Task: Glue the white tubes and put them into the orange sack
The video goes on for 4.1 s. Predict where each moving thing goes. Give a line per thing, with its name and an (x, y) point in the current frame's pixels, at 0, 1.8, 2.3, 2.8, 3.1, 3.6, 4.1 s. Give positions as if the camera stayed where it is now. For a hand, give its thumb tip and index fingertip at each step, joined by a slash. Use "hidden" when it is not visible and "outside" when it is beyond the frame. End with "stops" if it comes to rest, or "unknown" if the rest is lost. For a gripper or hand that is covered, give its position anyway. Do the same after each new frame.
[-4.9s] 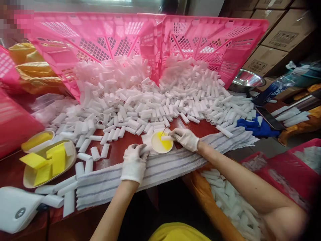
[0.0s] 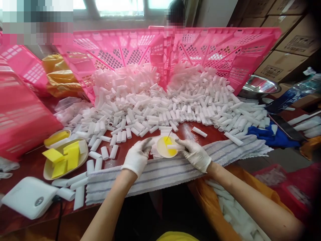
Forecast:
white tube: (174, 147) (184, 168) hidden hidden hidden hidden hidden
white tube: (200, 132) (200, 132) (200, 132) (190, 131) (173, 139) (172, 145) (172, 147)
white tube cap: hidden hidden hidden hidden (146, 145) (143, 149) (146, 151)
left hand: (151, 147)/(151, 138) (175, 160)/(178, 168) (147, 133)/(146, 130) (146, 137)/(146, 134) (149, 145)/(144, 143) (146, 150)/(144, 146) (152, 151)/(149, 145)
right hand: (180, 149)/(175, 142) (184, 157)/(184, 165) (220, 138)/(219, 139) (190, 129)/(192, 129) (179, 138)/(179, 136) (177, 146)/(174, 142) (178, 149)/(175, 145)

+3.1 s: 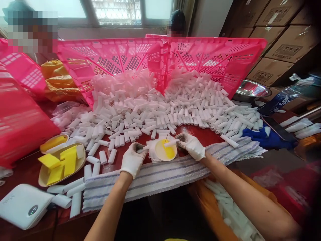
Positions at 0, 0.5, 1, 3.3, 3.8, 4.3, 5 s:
white tube: (171, 143) (170, 148) (171, 150) hidden hidden hidden hidden
white tube cap: (144, 149) (142, 153) (144, 155) hidden hidden hidden hidden
white tube: hidden hidden hidden (183, 146) (170, 146) (171, 151) (173, 158)
white tube cap: hidden hidden hidden (144, 144) (143, 150) (140, 152) (157, 160)
left hand: (147, 149)/(143, 147) (145, 153)/(143, 150) (150, 155)/(148, 149) (144, 145)/(143, 142) (144, 151)/(143, 147) (144, 152)/(138, 147) (165, 162)/(159, 156)
right hand: (177, 142)/(177, 139) (176, 150)/(172, 145) (176, 152)/(173, 148) (190, 145)/(184, 139) (176, 147)/(171, 142) (177, 154)/(172, 151) (179, 155)/(178, 153)

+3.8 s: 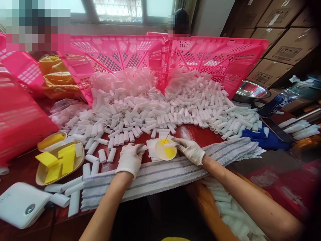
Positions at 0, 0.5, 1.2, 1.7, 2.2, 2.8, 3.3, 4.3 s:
white tube: (170, 145) (171, 150) (174, 157) (178, 178) hidden hidden hidden hidden
white tube cap: (142, 149) (140, 151) (157, 159) hidden hidden hidden hidden hidden
white tube: hidden hidden hidden hidden hidden (177, 132) (174, 145) (172, 149)
white tube cap: hidden hidden hidden hidden hidden (147, 143) (145, 144) (143, 151)
left hand: (143, 150)/(143, 146) (143, 151)/(138, 146) (165, 162)/(159, 155) (171, 161)/(174, 177) (139, 136)/(138, 131) (144, 145)/(146, 137) (146, 145)/(146, 143) (144, 151)/(144, 148)
right hand: (175, 146)/(171, 141) (177, 153)/(172, 150) (180, 155)/(178, 152) (180, 171)/(183, 179) (223, 152)/(225, 155) (177, 133)/(175, 127) (179, 144)/(174, 140) (177, 151)/(174, 146)

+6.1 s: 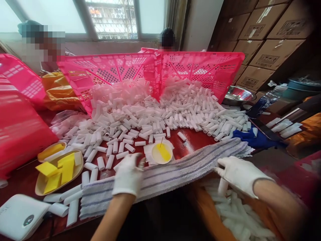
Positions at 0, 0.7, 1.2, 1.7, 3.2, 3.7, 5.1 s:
white tube: hidden hidden hidden (172, 147) (169, 154) (171, 157) hidden
white tube cap: hidden hidden hidden hidden (139, 154) (151, 162) hidden
right hand: (208, 162)/(214, 167) (172, 134)/(169, 133) unknown

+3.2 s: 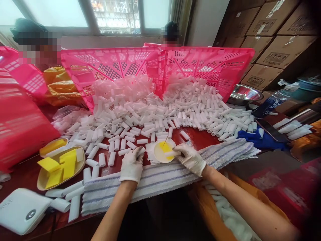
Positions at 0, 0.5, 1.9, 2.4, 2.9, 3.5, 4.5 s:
white tube cap: (141, 152) (153, 161) hidden hidden hidden hidden hidden
white tube: hidden hidden hidden hidden (184, 139) (161, 149) (162, 153)
left hand: (142, 154)/(141, 147) (157, 161)/(154, 155) unknown

